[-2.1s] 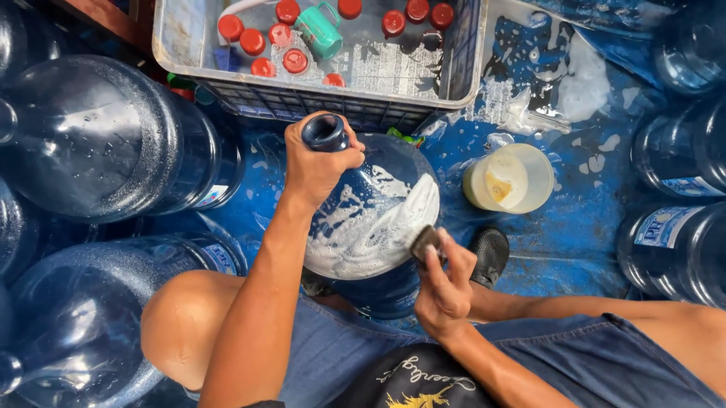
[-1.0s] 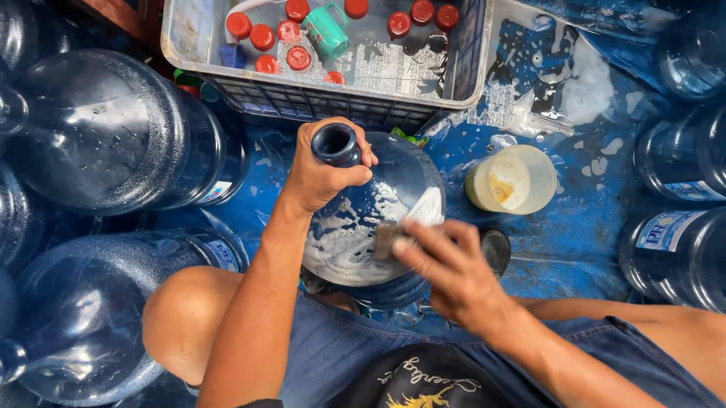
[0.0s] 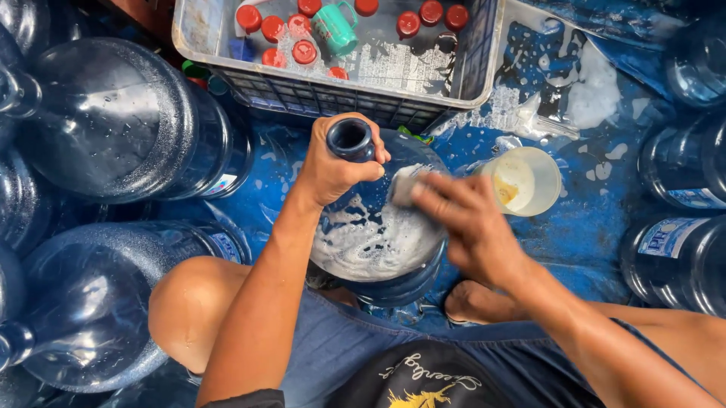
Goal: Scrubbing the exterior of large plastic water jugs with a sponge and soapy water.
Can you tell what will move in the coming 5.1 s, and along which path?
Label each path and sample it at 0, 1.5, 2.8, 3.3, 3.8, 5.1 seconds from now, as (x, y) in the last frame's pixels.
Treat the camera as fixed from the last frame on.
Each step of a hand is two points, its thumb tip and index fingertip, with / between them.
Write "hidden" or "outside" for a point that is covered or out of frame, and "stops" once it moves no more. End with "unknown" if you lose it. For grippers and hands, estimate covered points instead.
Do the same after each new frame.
dark scrubbing sponge: (405, 189) (430, 244) (427, 239) (444, 198) (417, 247) (426, 202)
left hand: (383, 170)/(379, 159) (373, 170)/(363, 149) (357, 154)/(344, 129) (363, 162)/(352, 134) (365, 167)/(350, 142) (372, 177)/(358, 153)
right hand: (457, 223)/(407, 187) (439, 262)/(428, 249) (431, 256)/(424, 242) (444, 225)/(445, 202) (421, 258)/(416, 252) (443, 249)/(433, 207)

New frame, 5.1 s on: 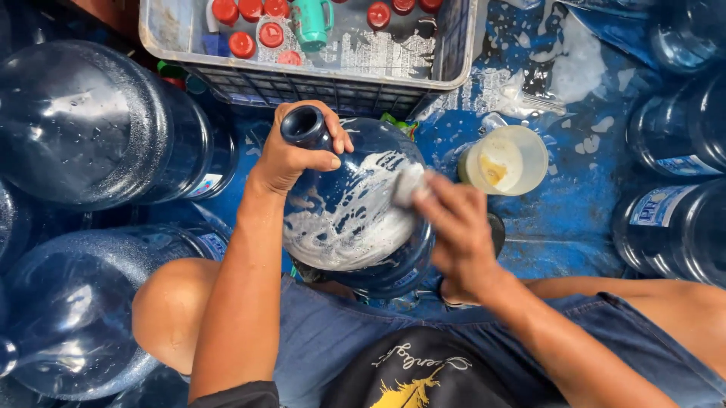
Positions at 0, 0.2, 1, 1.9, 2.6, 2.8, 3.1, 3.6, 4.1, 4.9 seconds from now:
large blue soapy water jug: (356, 204) (367, 195) (360, 175) (357, 178) stops
dark scrubbing sponge: (407, 186) (503, 131) (500, 149) (384, 174) (365, 164) (398, 142) (407, 178) (416, 183) (396, 227) (367, 227)
left hand: (350, 165)/(335, 142) (354, 180)/(341, 153) (339, 122)/(320, 94) (347, 123)/(339, 119) (354, 116)/(339, 120) (346, 123)/(336, 123) (342, 125)/(334, 125) (326, 125)/(319, 116) (323, 121)/(316, 113) (331, 126)/(321, 115)
right hand: (428, 233)/(415, 190) (513, 159)/(509, 127) (513, 173)/(510, 144) (396, 191)/(376, 177) (384, 182)/(363, 168) (417, 163)/(403, 142) (417, 197)/(412, 182) (415, 201)/(416, 185) (399, 234)/(393, 231) (390, 243)/(362, 231)

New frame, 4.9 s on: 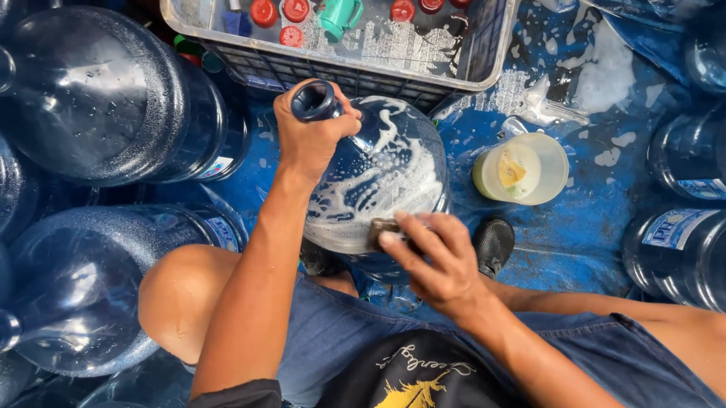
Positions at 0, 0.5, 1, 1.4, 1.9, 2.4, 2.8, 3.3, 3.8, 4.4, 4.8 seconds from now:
large blue soapy water jug: (373, 184) (376, 189) (379, 187) (381, 183) (378, 189) (375, 195) stops
dark scrubbing sponge: (385, 233) (417, 202) (427, 174) (430, 176) (423, 170) (401, 208) (434, 197) (450, 204) (429, 237) (410, 193) (390, 218)
left hand: (355, 125)/(347, 113) (363, 135)/(357, 121) (368, 130)/(364, 119) (367, 124)/(362, 119) (374, 136)/(371, 128) (371, 148)/(370, 135) (366, 147)/(362, 132) (366, 146)/(356, 128) (366, 147)/(355, 127) (370, 148)/(360, 129) (372, 147)/(367, 131)
right hand: (408, 252)/(379, 238) (443, 226)/(416, 200) (446, 202)/(424, 166) (455, 203)/(427, 171) (446, 196)/(421, 161) (432, 232)/(397, 207) (450, 220)/(431, 196) (441, 222)/(452, 202) (431, 244)/(426, 240) (440, 218)/(405, 186) (427, 243)/(381, 216)

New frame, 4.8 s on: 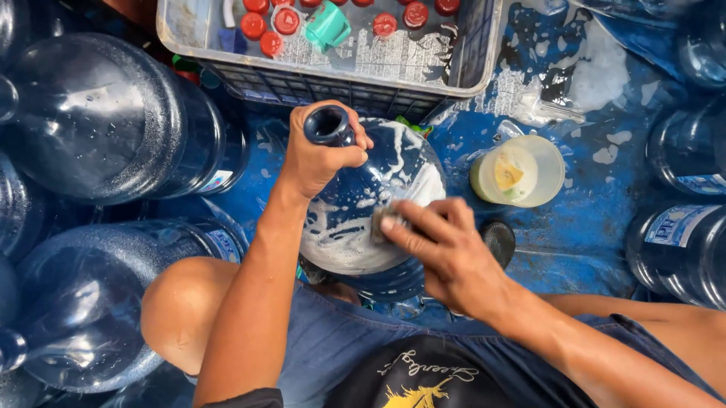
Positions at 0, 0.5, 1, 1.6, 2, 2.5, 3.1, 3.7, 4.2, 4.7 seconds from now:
large blue soapy water jug: (371, 205) (369, 206) (368, 202) (368, 205) (369, 205) (378, 204) (374, 182) (369, 192) (370, 195) (372, 200)
dark scrubbing sponge: (386, 224) (413, 166) (426, 179) (438, 201) (425, 217) (517, 157) (520, 156) (431, 198) (424, 174) (378, 236)
left hand: (366, 154)/(360, 139) (366, 156)/(362, 140) (362, 155)/(355, 138) (362, 157)/(351, 139) (361, 158)/(352, 139) (366, 168)/(351, 145) (341, 123)/(316, 104) (340, 134)/(332, 124) (346, 136)/(339, 128) (354, 143)/(350, 137)
right hand: (423, 247)/(376, 223) (440, 194)/(404, 159) (443, 206)/(424, 172) (449, 219)/(439, 197) (437, 241)/(423, 216) (519, 178)/(518, 154) (517, 167)/(517, 153) (433, 219)/(434, 201) (434, 200)/(430, 175) (409, 262)/(373, 242)

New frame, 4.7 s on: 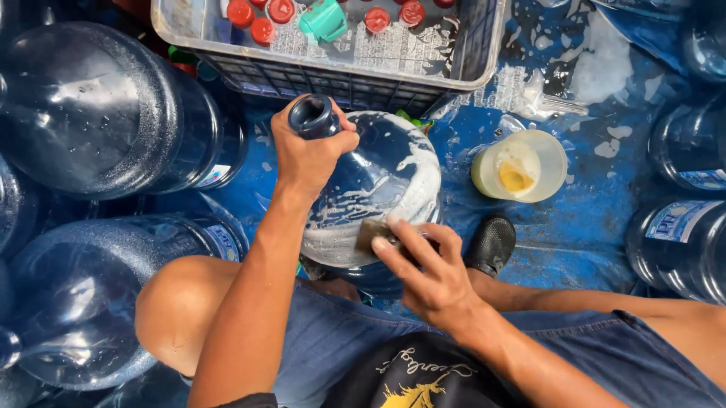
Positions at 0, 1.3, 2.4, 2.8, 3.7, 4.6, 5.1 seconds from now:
large blue soapy water jug: (370, 198) (368, 201) (373, 205) (372, 201) (375, 207) (380, 192) (393, 174)
dark scrubbing sponge: (375, 236) (448, 189) (415, 153) (458, 176) (434, 162) (520, 134) (507, 165)
left hand: (351, 140)/(347, 134) (350, 140)/(338, 120) (368, 158)/(358, 135) (365, 156)/(353, 133) (376, 153)/(373, 144) (348, 139)/(334, 121) (322, 126)/(291, 105)
right hand: (407, 263)/(370, 242) (442, 207)/(454, 188) (454, 174)/(415, 150) (451, 208)/(465, 182) (461, 197)/(433, 158) (534, 156)/(515, 134) (504, 173)/(505, 168)

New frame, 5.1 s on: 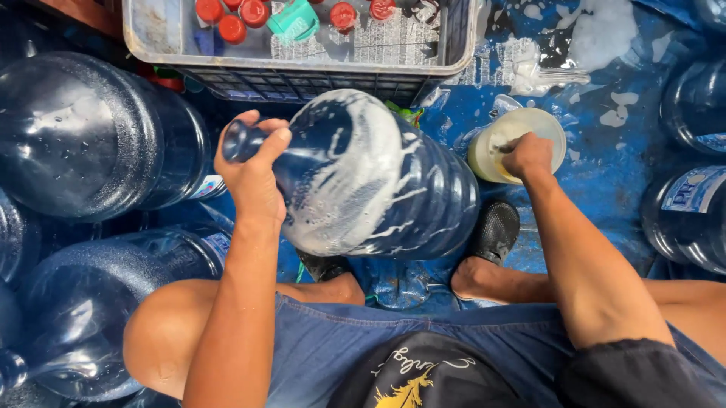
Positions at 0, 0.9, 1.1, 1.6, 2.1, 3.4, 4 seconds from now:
large blue soapy water jug: (370, 176) (363, 182) (360, 172) (369, 170) (358, 170) (363, 169) (353, 176)
dark scrubbing sponge: (508, 146) (399, 116) (409, 113) (414, 111) (406, 127) (434, 165) (417, 170)
left hand: (289, 136)/(256, 119) (299, 146)/(268, 138) (304, 147)/(268, 132) (315, 167)/(288, 137) (286, 135)/(254, 131) (321, 189)/(299, 150) (296, 145)/(260, 141)
right hand: (506, 155)/(506, 150) (410, 134)/(408, 114) (417, 140)/(412, 101) (425, 137)/(421, 103) (417, 160)/(409, 114) (428, 194)/(445, 148) (410, 196)/(422, 149)

